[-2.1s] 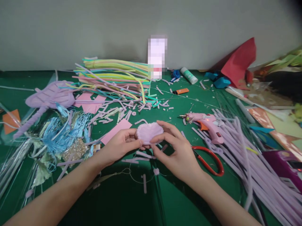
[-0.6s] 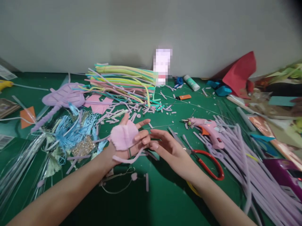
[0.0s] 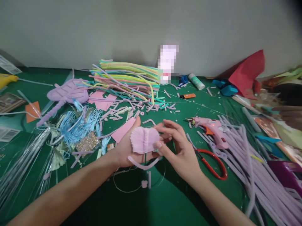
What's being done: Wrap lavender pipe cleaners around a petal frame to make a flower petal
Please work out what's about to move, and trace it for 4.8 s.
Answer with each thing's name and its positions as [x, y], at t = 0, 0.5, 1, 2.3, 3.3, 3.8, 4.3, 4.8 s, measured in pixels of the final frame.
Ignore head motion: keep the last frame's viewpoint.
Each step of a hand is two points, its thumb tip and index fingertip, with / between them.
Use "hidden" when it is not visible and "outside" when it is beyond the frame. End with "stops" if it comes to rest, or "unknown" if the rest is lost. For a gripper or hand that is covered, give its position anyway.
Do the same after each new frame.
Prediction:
lavender pipe cleaner petal on wire frame: [145, 140] [160, 138] [162, 141] [158, 121] [165, 123] [166, 125] [165, 123] [169, 125]
left hand: [144, 114]/[166, 126] [158, 131]/[164, 131] [163, 136]/[161, 141] [149, 123]/[149, 128] [162, 139]/[156, 131] [162, 140]/[157, 132] [162, 137]/[154, 133] [161, 134]/[154, 139]
right hand: [156, 143]/[157, 131] [171, 131]/[172, 135] [162, 134]/[162, 133] [173, 126]/[162, 134] [159, 148]/[162, 143] [162, 148]/[161, 147] [165, 138]/[162, 141] [166, 141]/[165, 140]

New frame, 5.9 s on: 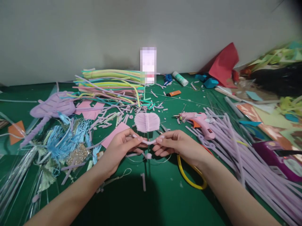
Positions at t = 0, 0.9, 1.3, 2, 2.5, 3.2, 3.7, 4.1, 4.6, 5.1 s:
lavender pipe cleaner petal on wire frame: [147, 123] [121, 137] [118, 139] [132, 138] [128, 131] stops
scissors with red and yellow handles: [187, 164] [187, 164] [187, 164] [187, 164] [187, 164] [170, 137] [166, 140] [166, 141] [169, 144] [167, 143]
left hand: [144, 137]/[138, 140] [126, 129]/[124, 132] [125, 127]/[125, 127] [135, 133]/[142, 130] [127, 126]/[134, 119] [126, 120]/[135, 121] [127, 121]/[137, 122] stops
right hand: [154, 140]/[154, 145] [135, 159]/[134, 156] [132, 166]/[132, 151] [174, 147]/[165, 144] [200, 171]/[189, 149] [168, 146]/[170, 125] [170, 145]/[169, 132] [172, 143]/[169, 132] [174, 143]/[174, 138] [167, 145]/[172, 140]

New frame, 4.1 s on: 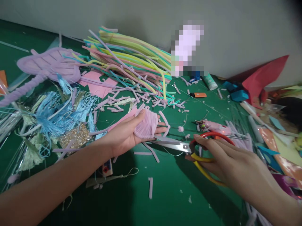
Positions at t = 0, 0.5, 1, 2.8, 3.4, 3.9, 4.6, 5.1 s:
lavender pipe cleaner petal on wire frame: [146, 125] [146, 124] [146, 124] [146, 135] stops
scissors with red and yellow handles: [194, 151] [193, 153] [191, 152] [228, 150] [214, 153] [212, 153] [209, 153] [209, 155]
left hand: [146, 111]/[160, 118] [147, 111]/[157, 115] [147, 112]/[159, 117] [156, 124]/[162, 133] [157, 125]/[163, 133] [157, 125]/[164, 131] stops
right hand: [201, 155]/[194, 140] [199, 153]/[195, 147] [190, 153]/[192, 148] [230, 152]/[219, 139] [220, 156]/[210, 143] [218, 161]/[207, 143] [215, 161]/[206, 142] [215, 163]/[207, 144]

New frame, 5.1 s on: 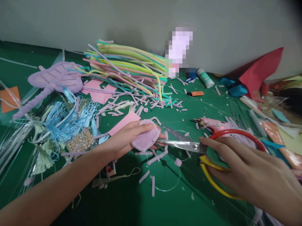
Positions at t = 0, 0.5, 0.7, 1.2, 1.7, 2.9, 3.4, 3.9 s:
scissors with red and yellow handles: [205, 151] [200, 149] [202, 149] [202, 148] [204, 146] hidden hidden [198, 173]
left hand: [155, 125]/[159, 131] [154, 125]/[159, 130] [155, 124]/[160, 130] [153, 125]/[159, 129] [153, 124]/[158, 128] [154, 125]/[158, 130] [156, 128]/[160, 133] [158, 132]/[157, 133]
right hand: [211, 158]/[203, 140] [205, 157]/[200, 139] [205, 158]/[202, 140] [209, 158]/[204, 138] [214, 158]/[204, 139] unknown

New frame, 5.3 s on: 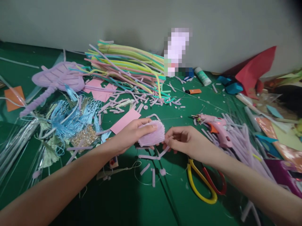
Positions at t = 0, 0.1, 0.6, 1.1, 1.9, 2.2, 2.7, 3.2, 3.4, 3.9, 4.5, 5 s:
left hand: [159, 126]/[159, 130] [160, 126]/[159, 130] [160, 127]/[158, 131] [160, 127]/[159, 132] [161, 127]/[158, 134] [161, 128]/[158, 134] [161, 128]/[158, 134] [161, 128]/[158, 135] stops
right hand: [163, 143]/[165, 146] [162, 143]/[165, 145] [162, 145]/[164, 145] [161, 146]/[165, 146] [164, 146]/[166, 146] [162, 145]/[165, 144] [162, 144]/[166, 144] [160, 143]/[165, 143] [162, 143]/[164, 143] [162, 141]/[166, 142] [163, 139]/[164, 139] [163, 138]/[164, 139]

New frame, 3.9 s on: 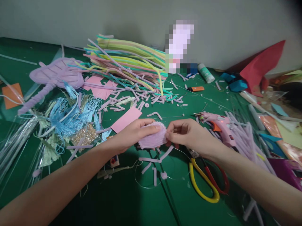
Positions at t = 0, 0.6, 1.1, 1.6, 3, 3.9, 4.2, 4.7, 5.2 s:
right hand: [164, 140]/[167, 141] [165, 137]/[165, 137] [165, 137]/[166, 138] [165, 136]/[166, 136] [163, 134]/[166, 134] [162, 132]/[163, 132] stops

